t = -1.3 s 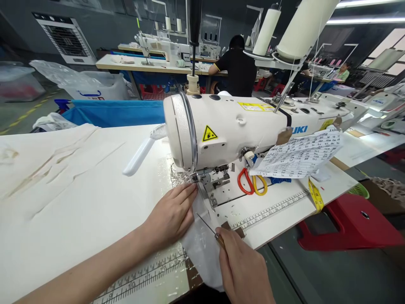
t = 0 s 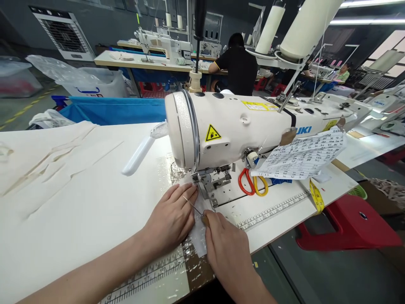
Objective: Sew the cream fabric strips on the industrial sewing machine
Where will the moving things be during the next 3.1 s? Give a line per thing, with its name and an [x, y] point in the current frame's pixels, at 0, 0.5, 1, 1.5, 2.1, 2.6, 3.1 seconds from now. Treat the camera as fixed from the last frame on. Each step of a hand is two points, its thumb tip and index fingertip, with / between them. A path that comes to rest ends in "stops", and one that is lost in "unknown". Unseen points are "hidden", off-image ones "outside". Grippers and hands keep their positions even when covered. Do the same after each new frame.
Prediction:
wooden-handled awl: [203, 216] [206, 220] [226, 228] [234, 227] [233, 226] [214, 231] [201, 208]
sheer white fabric piece: [198, 223] [193, 220] [201, 216] [196, 204] [185, 187] [175, 173] [175, 171]
left hand: [194, 208]/[201, 192] [185, 200]/[195, 189] [194, 212]/[201, 194] [194, 216]/[202, 198] [198, 218]/[203, 197] [193, 205]/[198, 189] [191, 202]/[198, 190]
right hand: [213, 226]/[204, 215] [215, 229]/[204, 216] [228, 237]/[219, 225] [231, 232]/[223, 230] [231, 232]/[226, 220] [211, 233]/[201, 227] [200, 219]/[194, 209]

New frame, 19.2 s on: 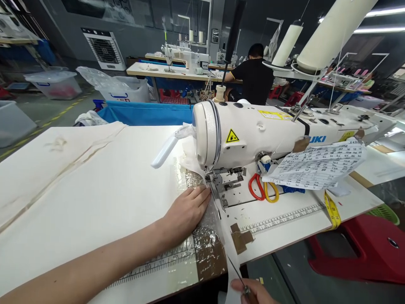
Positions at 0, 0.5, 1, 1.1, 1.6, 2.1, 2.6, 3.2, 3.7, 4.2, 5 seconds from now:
wooden-handled awl: hidden hidden [239, 245] [238, 241] [230, 225] [224, 212] [222, 211] [192, 236] [219, 205] [217, 202] [217, 201]
sheer white fabric piece: [221, 226] [223, 228] [222, 248] [220, 247] [215, 241] [211, 236] [207, 232] [190, 247] [202, 216] [202, 213] [204, 211]
left hand: [198, 205]/[213, 194] [195, 199]/[211, 190] [198, 191]/[211, 189] [198, 192]/[212, 191] [201, 191]/[210, 190] [201, 192]/[209, 190] [200, 194]/[208, 189] [204, 183]/[206, 189] [203, 181]/[203, 186] [204, 181]/[203, 186] [201, 184]/[205, 183]

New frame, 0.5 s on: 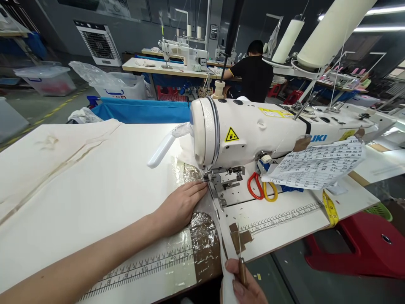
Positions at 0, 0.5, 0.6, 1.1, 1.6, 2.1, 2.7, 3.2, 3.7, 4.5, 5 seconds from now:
wooden-handled awl: hidden [238, 245] [237, 241] [229, 225] [223, 212] [221, 211] [190, 238] [217, 205] [215, 202] stops
sheer white fabric piece: [221, 228] [220, 248] [219, 248] [214, 241] [209, 237] [206, 233] [188, 249] [200, 217] [200, 213] [203, 211] [202, 210]
left hand: [193, 199]/[210, 189] [196, 191]/[209, 189] [196, 192]/[210, 191] [199, 190]/[209, 190] [199, 192]/[207, 190] [199, 194]/[206, 188] [203, 183]/[204, 189] [202, 181]/[202, 185] [203, 180]/[201, 186] [199, 184]/[203, 183] [201, 181]/[200, 185]

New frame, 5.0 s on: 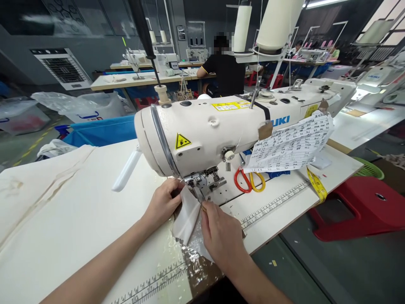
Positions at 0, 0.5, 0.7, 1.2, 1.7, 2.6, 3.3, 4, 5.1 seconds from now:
wooden-handled awl: [201, 205] [205, 215] [215, 250] [219, 250] [214, 237] [202, 227] [201, 227] [232, 237] [221, 237]
sheer white fabric piece: [189, 219] [192, 230] [198, 250] [202, 252] [205, 246] [199, 235] [191, 229] [197, 215] [177, 189]
left hand: [184, 189]/[184, 193] [181, 196]/[192, 196] [184, 203]/[195, 196] [186, 212]/[195, 197] [188, 212]/[193, 193] [192, 219]/[198, 199] [184, 208]/[192, 195] [195, 219]/[198, 200] [193, 218]/[196, 197]
right hand: [205, 212]/[201, 206] [212, 225]/[205, 214] [223, 257]/[214, 248] [229, 261]/[215, 241] [226, 242]/[212, 230] [215, 234]/[201, 222] [209, 235]/[198, 223] [234, 245]/[223, 230] [222, 245]/[212, 232]

